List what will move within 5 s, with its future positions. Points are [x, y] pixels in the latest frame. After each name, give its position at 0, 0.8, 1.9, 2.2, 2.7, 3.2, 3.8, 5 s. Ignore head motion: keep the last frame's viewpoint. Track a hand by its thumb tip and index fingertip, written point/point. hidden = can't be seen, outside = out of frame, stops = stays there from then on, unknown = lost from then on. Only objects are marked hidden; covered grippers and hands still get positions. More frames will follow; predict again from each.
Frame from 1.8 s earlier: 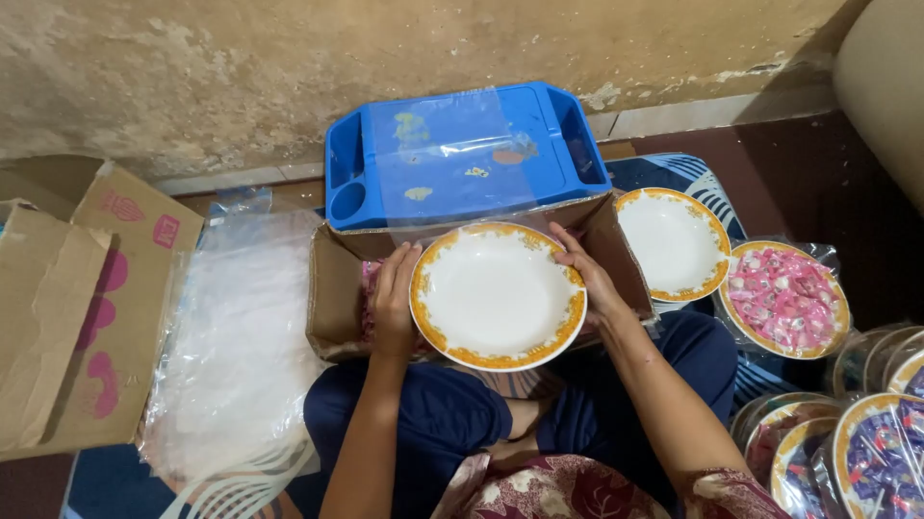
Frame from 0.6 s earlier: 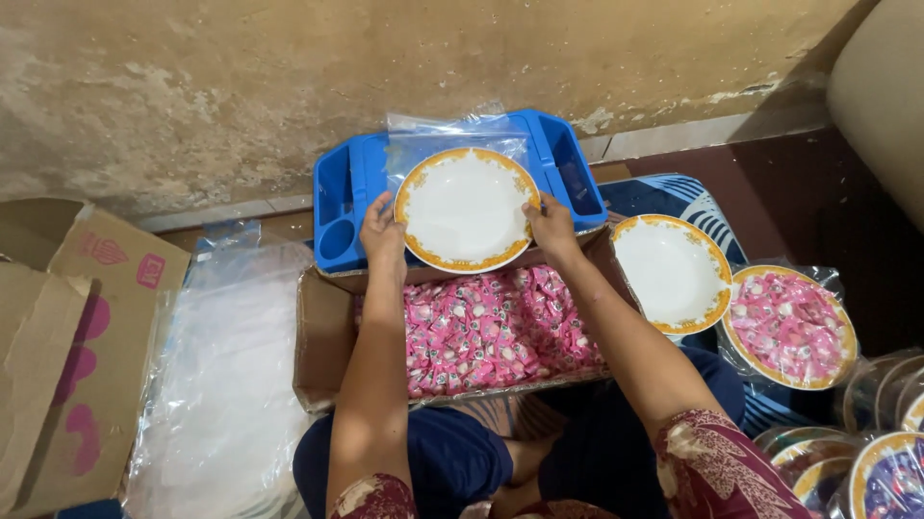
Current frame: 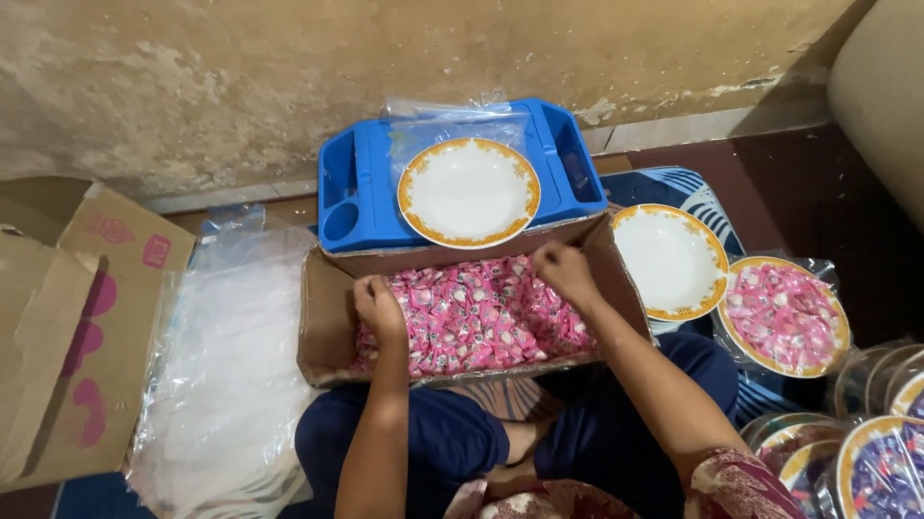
pink wrapped candy: hidden hidden [436, 225] [459, 192] [459, 192] [459, 192] [459, 192] hidden
pink wrapped candy: hidden hidden [516, 222] [487, 193] [487, 193] [487, 193] [487, 193] hidden
left hand: [376, 276]/[381, 279] [459, 324]/[460, 308] [441, 228]/[454, 216] [416, 233]/[422, 223] [460, 326]/[464, 305] [450, 314]/[453, 299] [449, 318]/[440, 297] [444, 293]/[443, 278]
right hand: [531, 259]/[530, 259] [517, 314]/[508, 301] [505, 231]/[502, 214] [527, 215]/[519, 215] [500, 323]/[502, 305] [492, 299]/[496, 274] [501, 315]/[493, 303] [511, 284]/[504, 264]

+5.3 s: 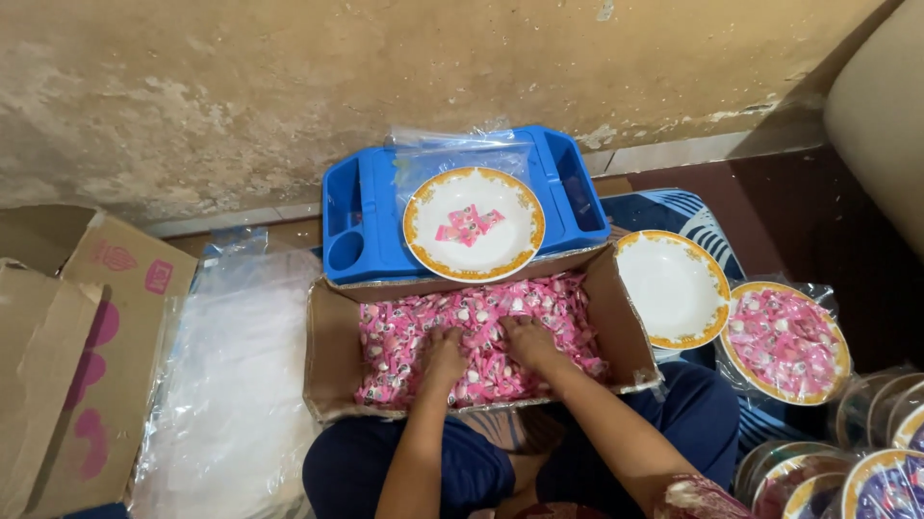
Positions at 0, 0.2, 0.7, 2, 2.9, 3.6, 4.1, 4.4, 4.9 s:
left hand: [466, 359]/[463, 334] [459, 343]/[462, 330] [420, 335]/[421, 318] [464, 360]/[461, 341] [447, 352]/[455, 331] [431, 251]/[439, 230] [440, 339]/[447, 332] [445, 340]/[452, 331] [447, 343]/[455, 335]
right hand: [503, 345]/[501, 321] [500, 339]/[494, 320] [516, 333]/[498, 321] [511, 355]/[506, 336] [504, 348]/[497, 331] [476, 248]/[467, 230] [452, 256]/[443, 240] [449, 254]/[448, 247] [436, 245]/[433, 220]

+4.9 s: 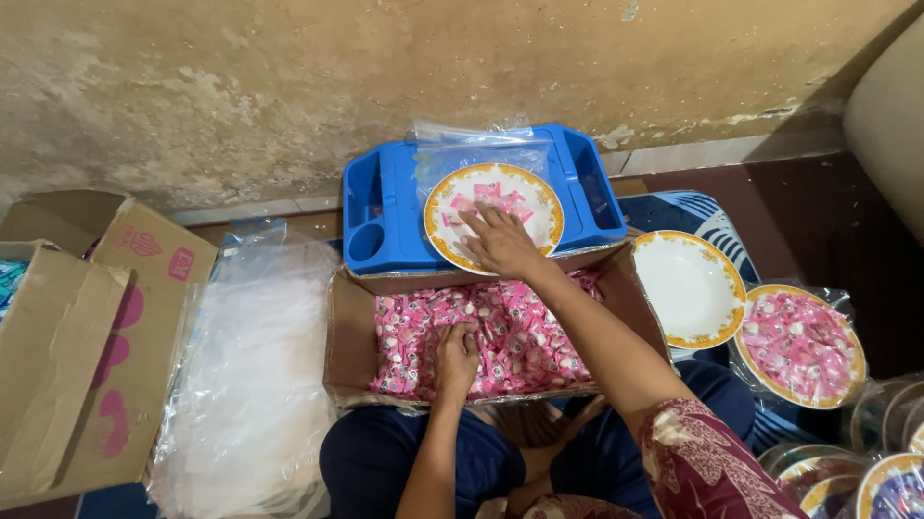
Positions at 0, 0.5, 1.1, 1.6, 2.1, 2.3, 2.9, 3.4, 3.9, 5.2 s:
left hand: [468, 339]/[476, 331] [475, 340]/[477, 329] [472, 351]/[476, 332] [467, 331]/[464, 321] [468, 263]/[472, 252] [451, 253]/[450, 222] [476, 354]/[465, 329] [480, 339]/[472, 327] [475, 339]/[455, 317] [474, 364]/[470, 345]
right hand: [462, 241]/[459, 216] [511, 299]/[504, 299] [529, 346]/[527, 339] [516, 332]/[516, 315] [528, 267]/[518, 258] [522, 244]/[513, 203] [514, 359]/[518, 331] [519, 354]/[521, 331] [523, 356]/[519, 329] [525, 365]/[521, 346]

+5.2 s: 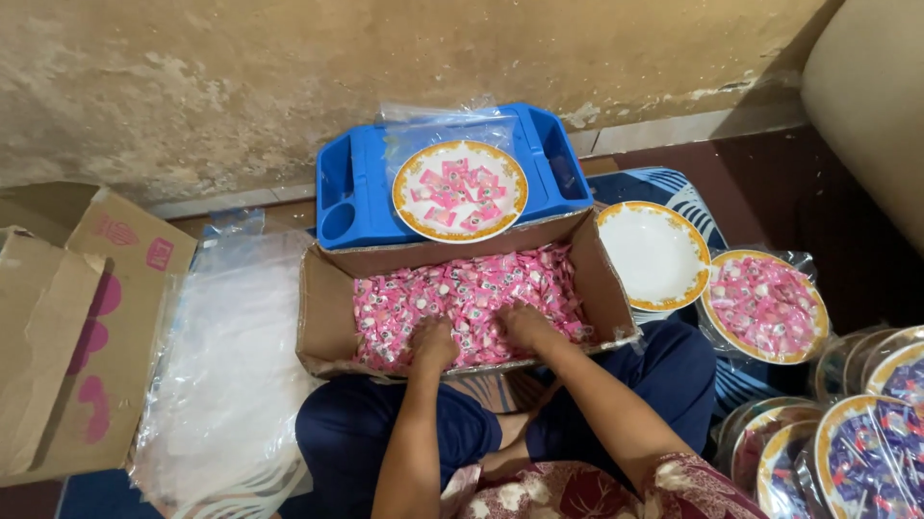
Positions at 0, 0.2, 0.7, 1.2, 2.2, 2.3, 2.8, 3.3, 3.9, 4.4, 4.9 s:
left hand: [452, 340]/[448, 322] [447, 330]/[457, 318] [441, 324]/[455, 305] [442, 308]/[449, 295] [462, 340]/[461, 318] [462, 340]/[464, 327] [450, 330]/[456, 319] [450, 332]/[457, 321] [420, 245]/[421, 235] [430, 278]/[434, 270] [451, 309]/[452, 297]
right hand: [501, 338]/[497, 320] [500, 332]/[491, 319] [492, 315]/[500, 312] [510, 297]/[496, 283] [500, 338]/[495, 317] [500, 336]/[496, 317] [507, 318]/[497, 300] [496, 309]/[496, 305] [499, 230]/[500, 221] [448, 214]/[445, 209] [457, 208]/[446, 189]

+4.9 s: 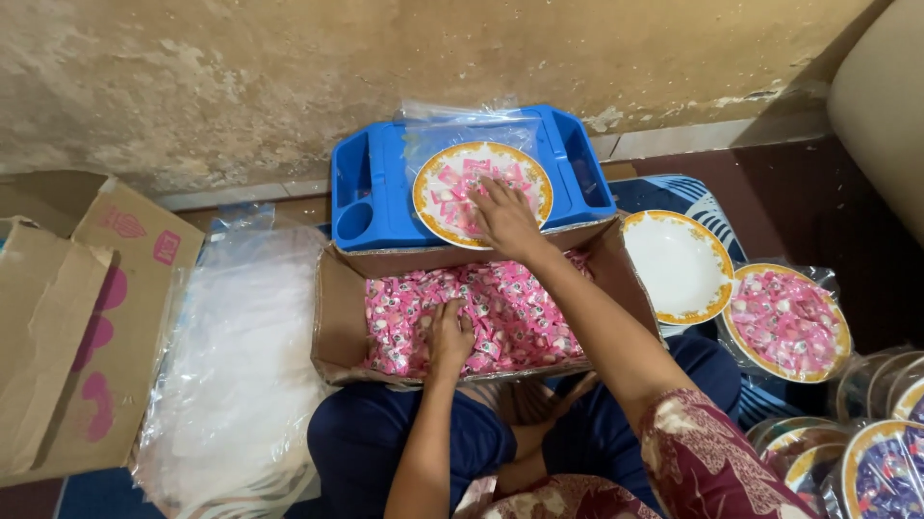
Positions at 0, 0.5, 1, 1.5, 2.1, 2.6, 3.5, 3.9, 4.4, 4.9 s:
left hand: [465, 318]/[467, 306] [471, 340]/[463, 312] [476, 334]/[474, 322] [453, 320]/[459, 308] [431, 279]/[441, 266] [473, 345]/[480, 325] [479, 271]/[478, 264] [444, 262]/[449, 246] [463, 317]/[469, 308] [466, 320]/[471, 312]
right hand: [478, 216]/[467, 196] [522, 328]/[519, 314] [518, 342]/[514, 330] [513, 312]/[504, 300] [534, 259]/[527, 259] [529, 349]/[512, 328] [523, 273]/[512, 267] [487, 207]/[477, 191] [464, 222]/[460, 210] [464, 205]/[457, 186]

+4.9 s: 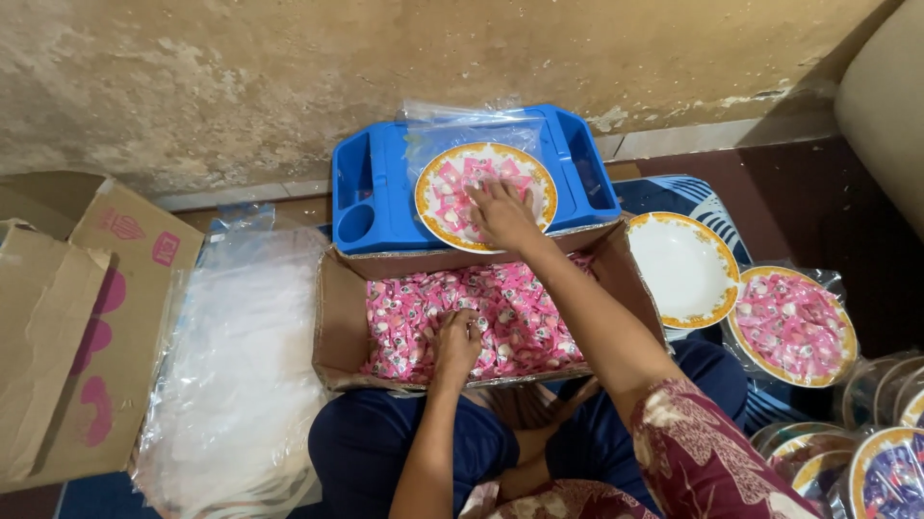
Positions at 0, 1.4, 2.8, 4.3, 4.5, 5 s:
left hand: [473, 328]/[478, 320] [469, 342]/[471, 320] [480, 371]/[484, 365] [489, 348]/[486, 322] [483, 344]/[486, 325] [472, 343]/[476, 324]
right hand: [472, 211]/[465, 191] [530, 328]/[524, 299] [523, 355]/[517, 334] [512, 343]/[510, 318] [510, 344]/[510, 323] [522, 323]/[516, 315]

